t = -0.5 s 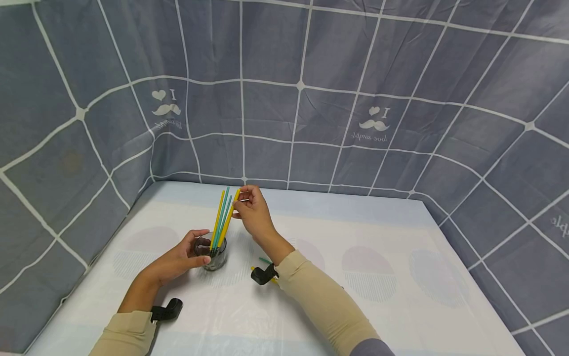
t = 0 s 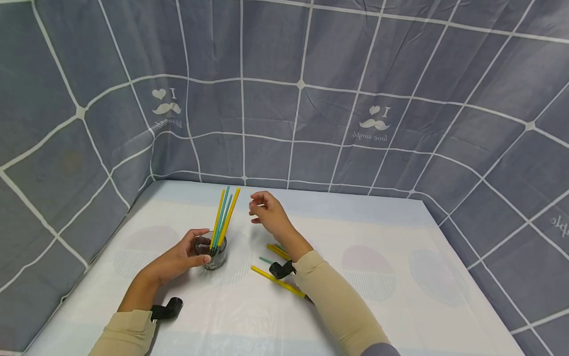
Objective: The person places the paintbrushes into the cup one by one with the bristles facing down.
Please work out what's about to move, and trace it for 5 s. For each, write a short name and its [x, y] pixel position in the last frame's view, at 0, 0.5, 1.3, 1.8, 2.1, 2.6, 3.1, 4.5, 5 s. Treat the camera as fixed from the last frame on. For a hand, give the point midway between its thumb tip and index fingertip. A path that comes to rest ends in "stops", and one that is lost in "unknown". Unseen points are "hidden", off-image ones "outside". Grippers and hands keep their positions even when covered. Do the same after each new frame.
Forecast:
thin teal paintbrush: hidden [305, 262] [305, 262] [305, 262] [305, 262] [305, 262] [306, 262] [303, 248] [290, 240]
right hand: [247, 202] [271, 208] [281, 242] [281, 249] [282, 250] [283, 250] [285, 249] [282, 218] [274, 206]

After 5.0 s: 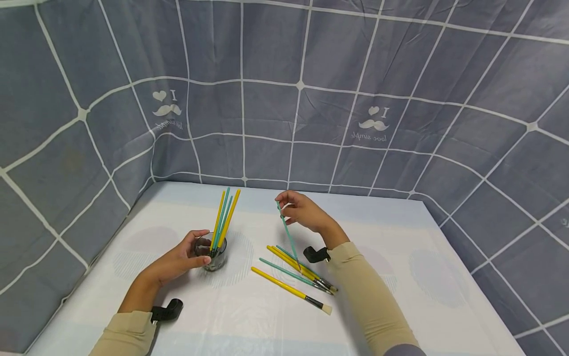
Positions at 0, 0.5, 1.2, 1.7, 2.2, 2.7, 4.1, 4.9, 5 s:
thin teal paintbrush: [291, 240] [270, 232] [246, 208] [230, 220] [228, 227] stops
thin teal paintbrush: [304, 266] [304, 266] hidden hidden hidden hidden [301, 263] [309, 247] [308, 245]
right hand: [275, 207] [266, 195] [256, 176] [239, 191] [234, 201] [253, 213] [278, 248] [284, 221] [284, 215]

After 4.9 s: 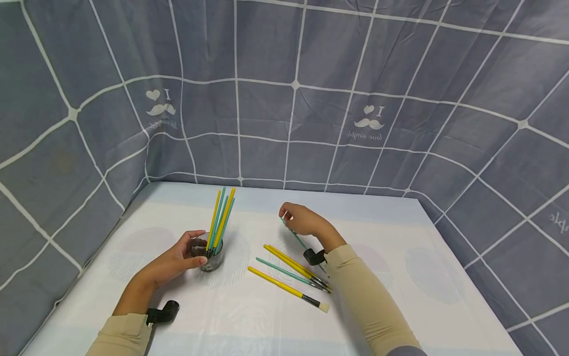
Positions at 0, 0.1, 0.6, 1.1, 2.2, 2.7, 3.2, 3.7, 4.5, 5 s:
thin teal paintbrush: [305, 246] [303, 244] [291, 235] [283, 236] [259, 233] [248, 225] [237, 216] [228, 225] [226, 231] [226, 231]
right hand: [280, 221] [280, 214] [282, 197] [280, 196] [261, 196] [255, 191] [249, 184] [237, 195] [240, 205] [258, 222]

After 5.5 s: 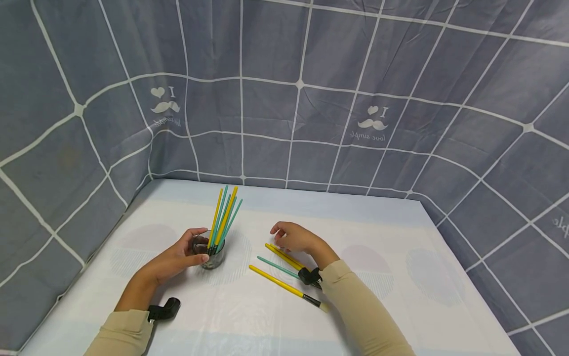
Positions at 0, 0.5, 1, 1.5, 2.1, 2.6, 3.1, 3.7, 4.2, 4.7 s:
yellow paintbrush: [298, 264] [298, 264] [298, 264] [298, 264] [299, 264] [301, 257] [297, 247] [281, 241] [263, 236] [250, 216]
right hand: [269, 239] [270, 248] [272, 250] [271, 250] [271, 250] [273, 238] [273, 218] [270, 204] [263, 196] [258, 183]

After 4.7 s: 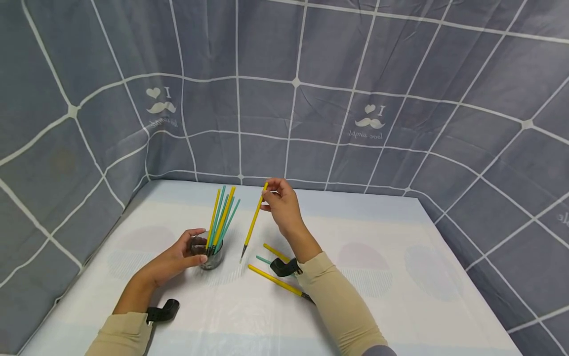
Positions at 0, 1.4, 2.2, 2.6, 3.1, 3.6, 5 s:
yellow paintbrush: [253, 222] [228, 229] [225, 233] stops
thick yellow paintbrush: [297, 268] [297, 268] [297, 268] [297, 268] [297, 268] [294, 265] [289, 249]
right hand: [260, 188] [240, 198] [243, 209] [254, 229] [261, 244] [263, 249] [262, 222]

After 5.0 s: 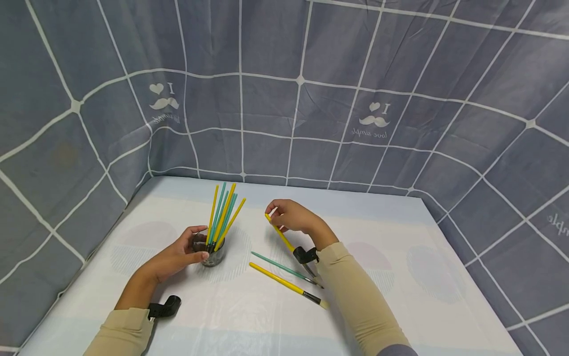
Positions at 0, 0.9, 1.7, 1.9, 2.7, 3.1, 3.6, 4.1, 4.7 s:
thick yellow paintbrush: [291, 247] [274, 232] [253, 216] [251, 208] [235, 232] [230, 239] stops
right hand: [265, 220] [266, 192] [262, 180] [263, 175] [247, 204] [242, 213] [242, 219] [247, 232] [248, 254]

